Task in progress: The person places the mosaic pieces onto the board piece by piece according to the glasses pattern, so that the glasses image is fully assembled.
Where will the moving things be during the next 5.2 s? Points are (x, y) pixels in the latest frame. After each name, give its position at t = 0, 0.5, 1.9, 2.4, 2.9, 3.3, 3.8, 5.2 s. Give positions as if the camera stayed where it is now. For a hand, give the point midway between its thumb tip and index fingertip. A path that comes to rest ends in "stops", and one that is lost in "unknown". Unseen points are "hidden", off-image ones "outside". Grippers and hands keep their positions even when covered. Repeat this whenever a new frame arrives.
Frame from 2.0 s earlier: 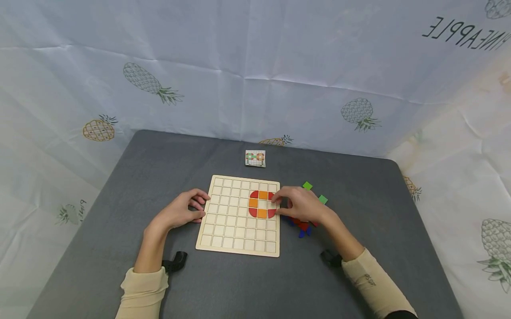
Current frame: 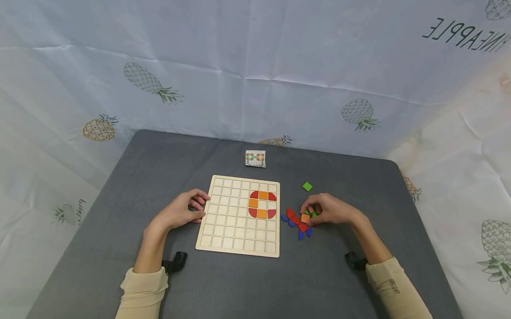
orange square tile: (305, 218) (306, 220) (273, 204) stops
blue semicircle tile: (284, 218) (284, 218) (284, 218) (284, 218) (284, 218) (284, 218) (284, 218) (275, 225)
right hand: (306, 222) (306, 224) (272, 206) (275, 210) (287, 213) (286, 219) (286, 221) (277, 229)

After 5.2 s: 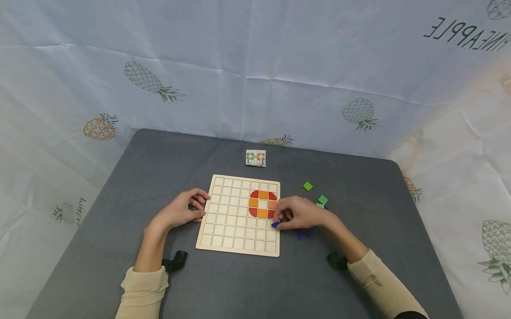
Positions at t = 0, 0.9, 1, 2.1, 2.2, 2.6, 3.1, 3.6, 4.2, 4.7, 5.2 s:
blue semicircle tile: hidden hidden hidden (291, 222) (291, 223) (290, 224) (278, 229) (271, 236) stops
right hand: (277, 228) (273, 223) (275, 222) (294, 227) (294, 228) (293, 229) (279, 234) (271, 240) (273, 235) (291, 235) (302, 239)

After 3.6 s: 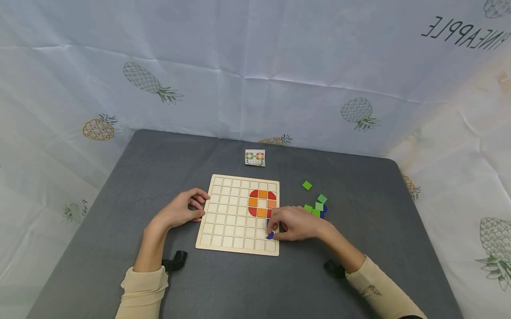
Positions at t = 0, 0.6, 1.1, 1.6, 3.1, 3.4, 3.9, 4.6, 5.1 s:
blue semicircle tile: hidden hidden hidden (300, 235) (263, 244) stops
right hand: (270, 239) (272, 234) (291, 234) (301, 238) (263, 250) (261, 250) (272, 235) (305, 192) (308, 187)

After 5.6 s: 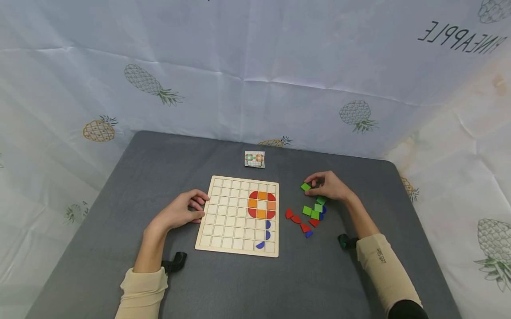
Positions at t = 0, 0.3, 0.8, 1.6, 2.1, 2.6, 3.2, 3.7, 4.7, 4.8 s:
lime green square tile: (306, 187) (293, 187) (262, 195) (243, 203) stops
right hand: (307, 190) (295, 191) (261, 199) (240, 206) (242, 204) (265, 198) (310, 196) (324, 200) stops

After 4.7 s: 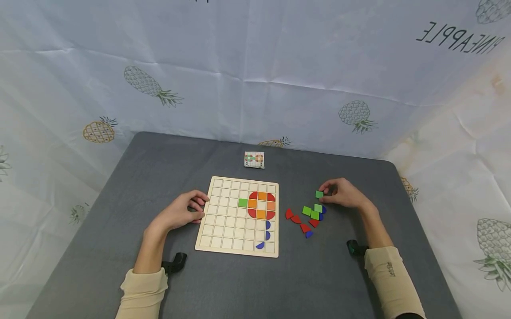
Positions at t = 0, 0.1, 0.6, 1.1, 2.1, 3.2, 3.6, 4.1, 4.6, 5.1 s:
mint green square tile: (319, 194) (318, 194) (289, 188) (246, 195) (233, 201) stops
red quarter-circle tile: (289, 214) (289, 214) (289, 214) (289, 214) (289, 214) (289, 214) (288, 213) (289, 208) (290, 207) (280, 195)
right hand: (322, 198) (320, 198) (290, 192) (246, 198) (232, 205) (282, 206) (287, 214) (288, 211) (290, 211) (278, 199)

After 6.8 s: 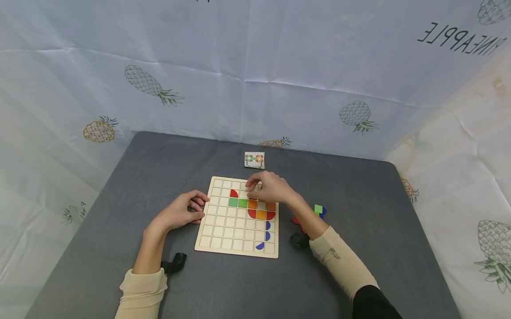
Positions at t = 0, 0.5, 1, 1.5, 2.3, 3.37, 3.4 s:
lime green square tile: (307, 212) (307, 212) (307, 211) (306, 208) (306, 207) (244, 190) (241, 190)
right hand: (246, 193) (287, 201) (307, 214) (306, 212) (307, 211) (241, 193) (239, 194)

